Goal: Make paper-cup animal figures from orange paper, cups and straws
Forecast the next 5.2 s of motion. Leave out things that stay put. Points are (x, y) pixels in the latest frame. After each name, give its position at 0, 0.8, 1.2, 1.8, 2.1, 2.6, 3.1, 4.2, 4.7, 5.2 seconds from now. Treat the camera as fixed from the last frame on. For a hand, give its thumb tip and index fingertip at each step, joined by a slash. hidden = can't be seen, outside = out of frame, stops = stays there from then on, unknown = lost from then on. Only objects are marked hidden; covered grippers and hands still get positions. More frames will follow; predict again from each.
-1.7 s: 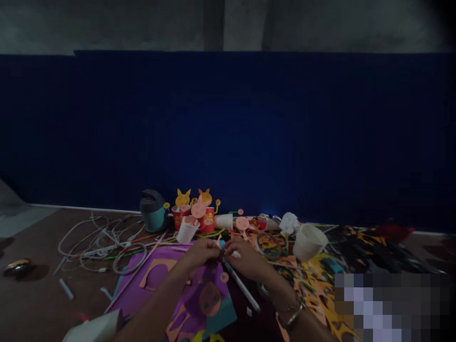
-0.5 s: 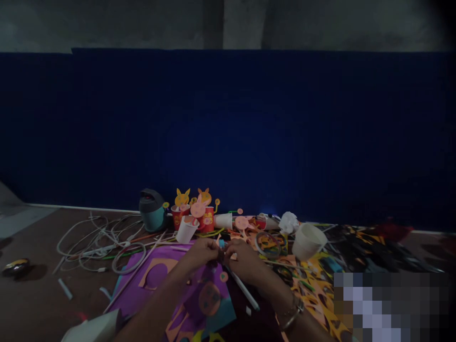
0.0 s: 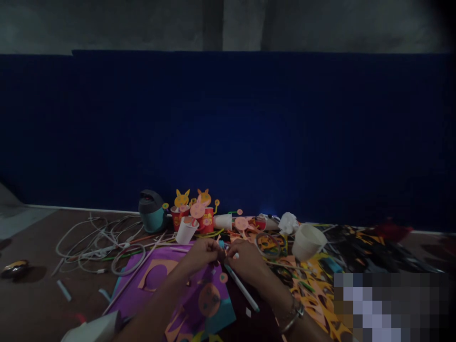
left hand: (223, 255)/(222, 257) (227, 248)/(219, 255) (228, 252)/(224, 255) (223, 239)/(219, 250) (224, 242)/(222, 253) (225, 242)/(222, 254) (225, 242)/(223, 253) (224, 242)/(223, 254) (221, 238)/(221, 248) (223, 256)/(224, 264)
right hand: (228, 258)/(226, 262) (228, 255)/(227, 257) (227, 257)/(228, 260) (230, 245)/(227, 250) (230, 244)/(227, 251) (231, 246)/(228, 253) (233, 245)/(230, 251) (232, 247)/(229, 253) (239, 245)/(240, 252) (231, 246)/(226, 249)

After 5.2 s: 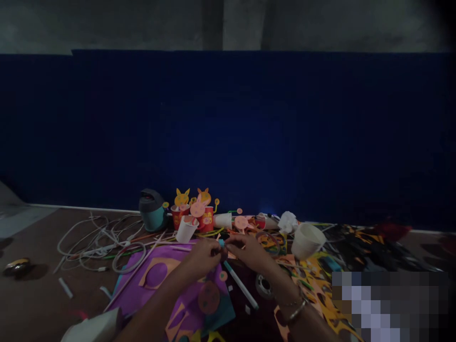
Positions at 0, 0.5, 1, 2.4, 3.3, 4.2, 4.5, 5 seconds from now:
round orange paper animal face: (209, 298) (208, 299) (222, 278) (224, 264) (226, 252) (217, 298) (217, 299) (217, 302)
small orange paper ear: hidden hidden (230, 250) (229, 248) hidden (217, 277) hidden hidden
left hand: (223, 254)/(223, 262) (206, 285)/(212, 286) (220, 271)/(219, 265) (220, 256)/(218, 251) (223, 252)/(220, 253) (198, 278)/(205, 276) (200, 279)/(208, 273) (207, 279)/(209, 279)
right hand: (230, 245)/(225, 247) (233, 244)/(232, 245) (232, 245)/(234, 245) (230, 248)/(232, 246) (231, 243)/(234, 230) (224, 285)/(221, 286) (230, 271)/(226, 271) (248, 252)/(246, 255)

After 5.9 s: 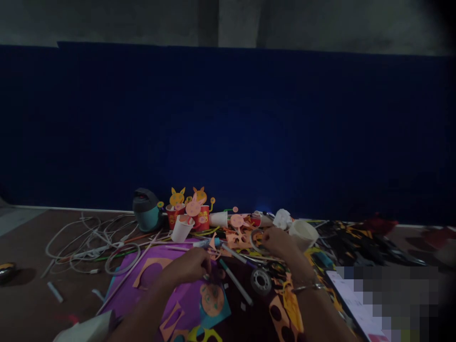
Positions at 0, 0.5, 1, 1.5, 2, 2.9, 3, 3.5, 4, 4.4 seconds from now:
small orange paper ear: hidden hidden (204, 290) (204, 290) hidden hidden hidden hidden hidden (211, 247)
thin white tape roll: (259, 240) (248, 233) (225, 231) (222, 234) (223, 235) hidden hidden hidden (256, 252) (256, 252)
left hand: (199, 275)/(210, 278) (201, 271)/(208, 272) (222, 244)/(227, 233) (220, 240)/(222, 241) (220, 240)/(221, 246) (221, 241)/(221, 247) (221, 241)/(222, 246) (200, 272)/(206, 272) (202, 268)/(211, 269) (204, 263)/(215, 255)
right hand: (266, 239)/(264, 243) (254, 242)/(254, 243) (231, 245)/(230, 244) (228, 242)/(227, 252) (225, 243)/(232, 255) (226, 242)/(224, 244) (227, 242)/(225, 246) (228, 247)/(226, 251) (223, 264)/(219, 267) (223, 266)/(219, 267)

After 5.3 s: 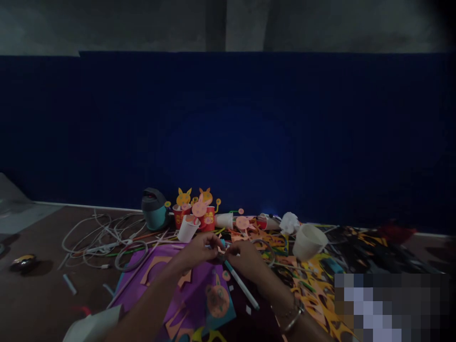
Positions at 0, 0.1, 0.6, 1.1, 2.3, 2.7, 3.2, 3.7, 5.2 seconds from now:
round orange paper animal face: (218, 301) (218, 301) (218, 301) (218, 301) (218, 301) (218, 301) (218, 301) (218, 301) (229, 265)
left hand: (221, 253)/(222, 248) (222, 253)/(222, 247) (224, 254)/(223, 248) (225, 249)/(223, 247) (223, 243)/(222, 251) (224, 242)/(222, 251) (225, 242)/(223, 251) (221, 244)/(220, 251) (225, 259)/(226, 243)
right hand: (229, 255)/(225, 259) (227, 256)/(224, 259) (223, 260)/(221, 259) (224, 252)/(226, 255) (230, 245)/(229, 252) (230, 245)/(228, 252) (231, 245)/(229, 253) (247, 246)/(245, 247) (234, 234)/(235, 238)

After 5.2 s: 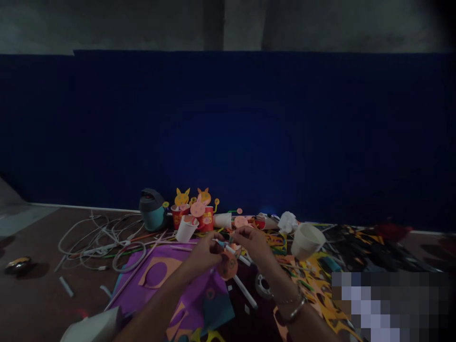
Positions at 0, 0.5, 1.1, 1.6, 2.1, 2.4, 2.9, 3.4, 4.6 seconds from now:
round orange paper animal face: (227, 265) (227, 265) (228, 265) (226, 250) (227, 249) (225, 248) (225, 244) (220, 239) (228, 240)
small orange paper ear: hidden hidden hidden (230, 233) (230, 232) (229, 234) (231, 231) (222, 226) (232, 228)
small orange paper ear: (217, 249) hidden hidden hidden (220, 233) (219, 234) (220, 231) (213, 227) (222, 227)
left hand: (223, 259)/(225, 244) (226, 259)/(224, 242) (227, 259)/(224, 256) (223, 243)/(221, 246) (225, 240)/(222, 243) (225, 238)/(221, 247) (227, 244)/(225, 238) (221, 238)/(217, 240) (227, 240)/(225, 241)
right hand: (233, 235)/(234, 238) (228, 243)/(229, 245) (228, 245)/(229, 247) (229, 240)/(230, 243) (229, 241)/(232, 245) (227, 243)/(228, 245) (229, 239)/(229, 243) (232, 259)/(228, 260) (235, 242)/(232, 241)

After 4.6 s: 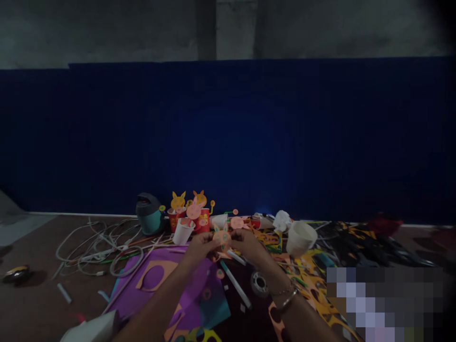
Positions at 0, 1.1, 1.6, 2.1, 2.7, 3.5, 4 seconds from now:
round orange paper animal face: (222, 240) (222, 272) (216, 265) (243, 236) (233, 240) (217, 250) (212, 255)
small orange paper ear: (226, 228) (226, 255) (221, 247) hidden hidden hidden hidden
small orange paper ear: (217, 228) (215, 256) (210, 250) hidden hidden hidden hidden
thin white tape roll: hidden hidden hidden (255, 257) (252, 254) (249, 251) (239, 235)
white paper cup with straws: hidden outside outside hidden hidden (176, 274) (177, 275)
left hand: (221, 240)/(220, 242) (222, 275)/(222, 275) (212, 272)/(211, 266) (102, 330)/(131, 301) (215, 269)/(217, 248) (214, 241)/(225, 242) (219, 257)/(224, 239)
right hand: (229, 242)/(227, 241) (250, 203)/(247, 203) (225, 265)/(225, 260) (248, 239)/(251, 234) (238, 243)/(238, 239) (258, 261)/(255, 263) (240, 240)/(239, 242)

